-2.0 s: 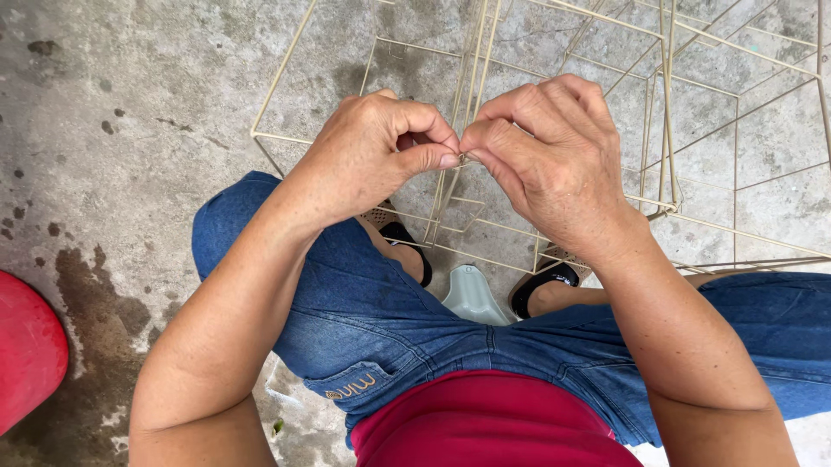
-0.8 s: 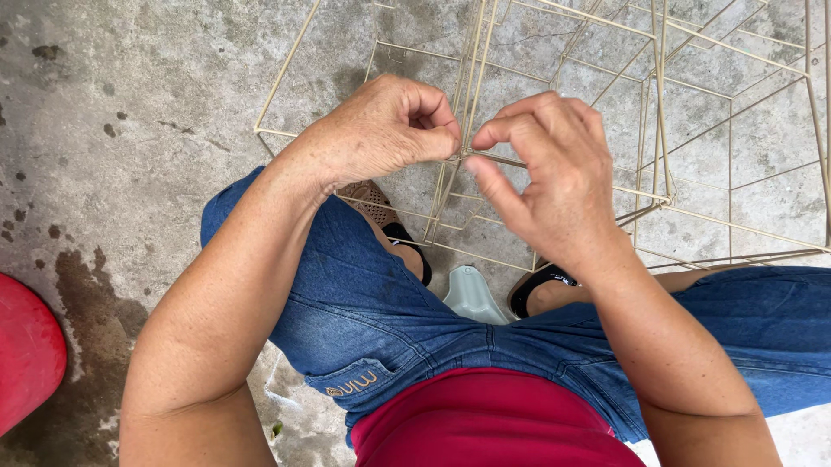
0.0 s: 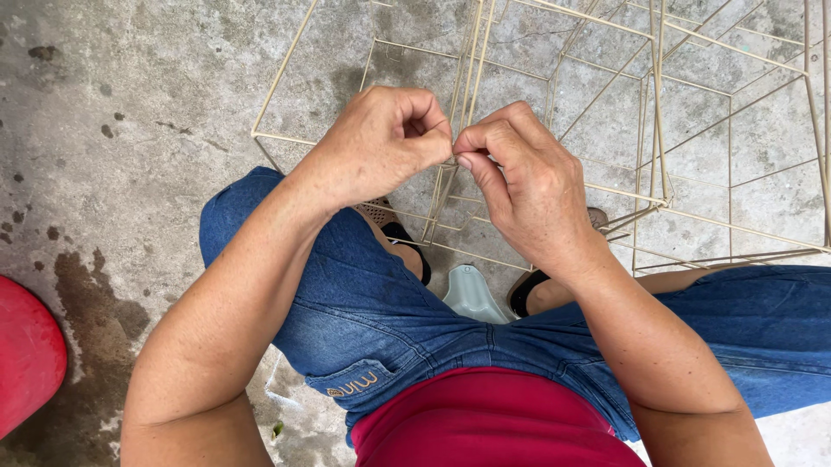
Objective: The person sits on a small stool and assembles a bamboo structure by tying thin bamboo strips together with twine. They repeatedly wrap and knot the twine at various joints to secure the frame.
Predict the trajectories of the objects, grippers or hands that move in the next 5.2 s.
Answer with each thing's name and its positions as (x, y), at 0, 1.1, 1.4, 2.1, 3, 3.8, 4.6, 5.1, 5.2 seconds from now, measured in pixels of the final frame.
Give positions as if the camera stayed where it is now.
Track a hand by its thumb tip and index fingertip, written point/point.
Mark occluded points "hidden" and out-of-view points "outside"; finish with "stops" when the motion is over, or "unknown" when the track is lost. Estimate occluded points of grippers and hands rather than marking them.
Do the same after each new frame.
left hand: (446, 142)/(438, 151) (447, 171)/(437, 161) (436, 164)/(441, 155) (442, 152)/(446, 144) (452, 164)/(443, 160) (449, 168)/(438, 161) (448, 157)/(431, 155) (429, 143)/(436, 147) (423, 146)/(431, 145)
right hand: (461, 156)/(465, 148) (475, 158)/(479, 138) (455, 169)/(459, 158) (456, 164)/(468, 155) (466, 171)/(467, 157) (469, 161)/(468, 152) (448, 138)/(456, 132) (446, 165)/(458, 156) (443, 162)/(455, 156)

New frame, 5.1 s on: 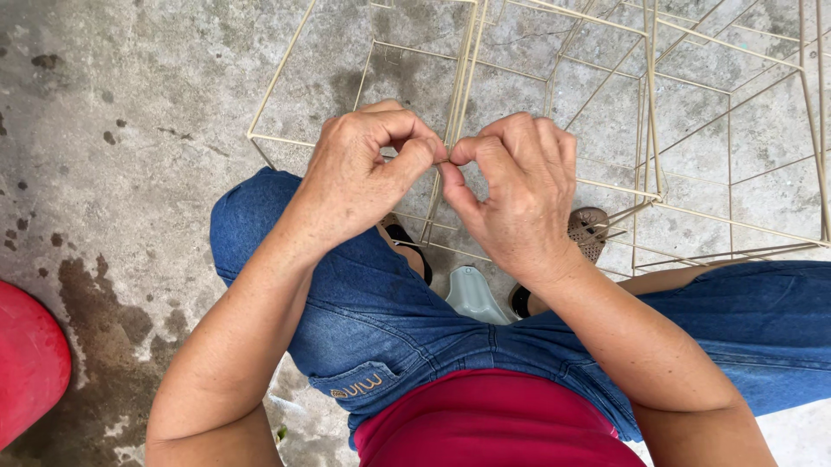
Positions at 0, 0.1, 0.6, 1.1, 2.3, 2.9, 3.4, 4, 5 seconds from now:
thin piece of twine: (444, 158) (437, 158) (430, 146) (440, 156) (447, 157) (453, 157) (453, 152) (443, 150) (441, 151)
left hand: (428, 145)/(435, 149) (422, 148)/(431, 147) (413, 148)/(420, 138) (430, 159)/(423, 157) (443, 149)/(434, 154) (446, 154)/(438, 148) (443, 159)/(433, 155) (431, 156)/(434, 147) (438, 143)/(431, 145)
right hand: (446, 167)/(457, 157) (442, 163)/(454, 157) (435, 160)/(447, 157) (444, 167)/(455, 158) (442, 155)/(462, 154) (460, 163)/(469, 150) (460, 147)/(467, 138) (447, 156)/(456, 146) (447, 158)/(457, 150)

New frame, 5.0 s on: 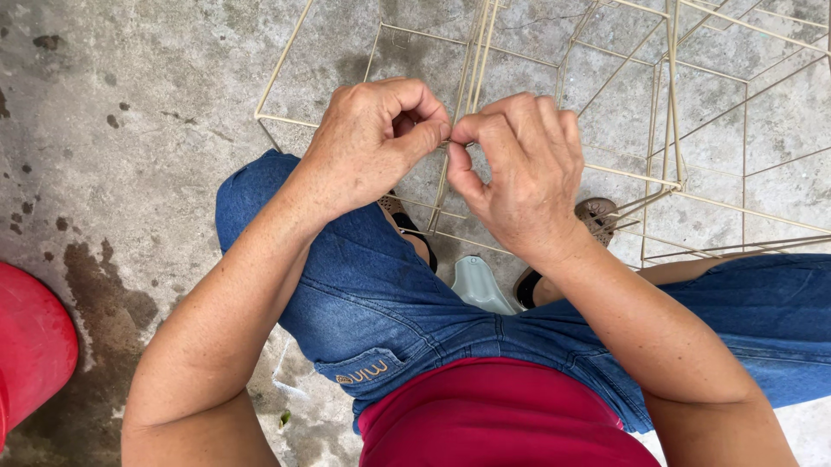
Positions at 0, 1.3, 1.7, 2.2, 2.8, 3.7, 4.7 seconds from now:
thin piece of twine: (448, 137) (445, 139) (455, 140) (462, 149) (456, 142) (464, 138) (441, 136)
left hand: (445, 129)/(438, 131) (438, 128)/(432, 132) (445, 136)/(445, 121) (460, 144)/(457, 135) (444, 147)/(440, 139) (461, 137)/(453, 131) (437, 146)/(438, 128)
right hand: (454, 145)/(466, 136) (445, 145)/(459, 139) (461, 142)/(472, 134) (466, 153)/(476, 144) (464, 137)/(473, 131) (470, 159)/(479, 139) (445, 142)/(446, 134)

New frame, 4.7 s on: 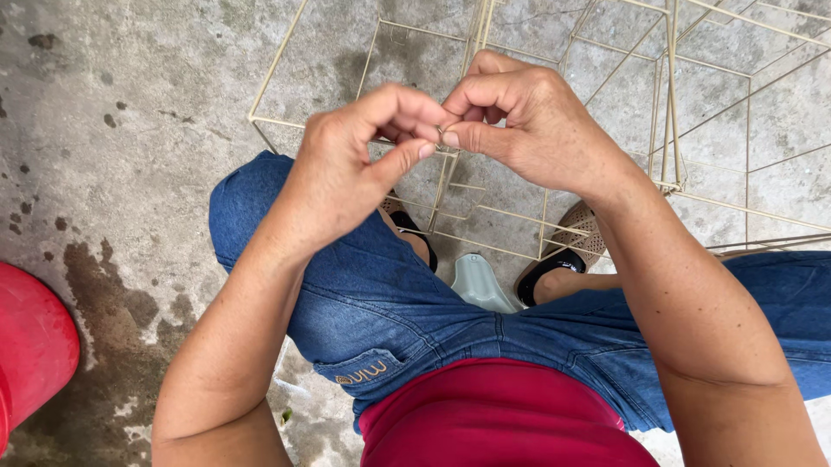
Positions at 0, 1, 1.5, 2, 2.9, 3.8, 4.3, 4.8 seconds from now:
thin piece of twine: (440, 135) (459, 144) (455, 143) (458, 154) (463, 145) (454, 149) (454, 132) hidden
left hand: (436, 145)/(437, 127) (453, 147)/(445, 140) (453, 137)/(447, 129) (454, 150)/(458, 139) (447, 163)/(440, 155) (443, 166)/(437, 157) (452, 112)/(442, 114) (468, 163)/(466, 161)
right hand: (444, 141)/(446, 132) (463, 168)/(474, 138) (458, 150)/(469, 142) (464, 167)/(469, 156) (472, 145)/(481, 143) (473, 161)/(476, 134) (460, 146)/(465, 128) (497, 132)/(506, 134)

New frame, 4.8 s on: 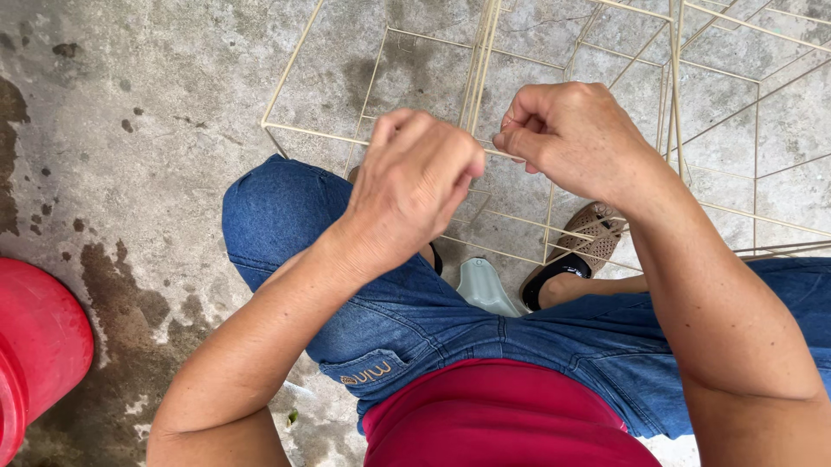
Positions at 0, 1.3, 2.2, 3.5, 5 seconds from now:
bamboo strip frame: (582, 114) (556, 86) (581, 95) (653, 94) (671, 102)
left hand: (472, 168)/(470, 166) (209, 109)/(212, 109) (322, 83)/(346, 107) (408, 184)/(425, 174) outside
right hand: (502, 138)/(511, 139) (614, 133)/(612, 117) (566, 192)/(579, 181) (617, 148)/(635, 111) (572, 155)/(588, 152)

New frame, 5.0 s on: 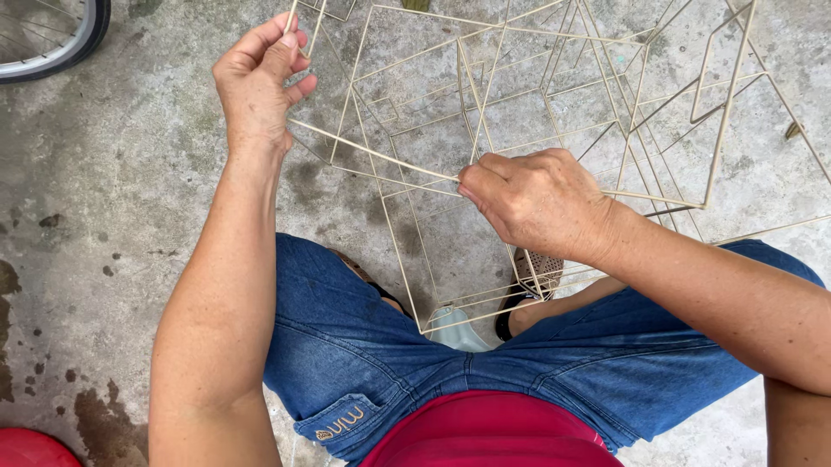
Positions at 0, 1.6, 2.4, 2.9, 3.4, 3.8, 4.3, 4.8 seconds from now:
bamboo strip frame: (532, 130) hidden hidden (562, 173) (532, 174) (524, 172) (522, 170) (524, 165)
left hand: (289, 39)/(295, 21) (121, 152)/(74, 131) (215, 136)/(192, 104) (433, 282)/(422, 268) (317, 152)/(316, 126) (347, 174)/(333, 138) (483, 215)/(483, 190) (515, 189)/(500, 187)

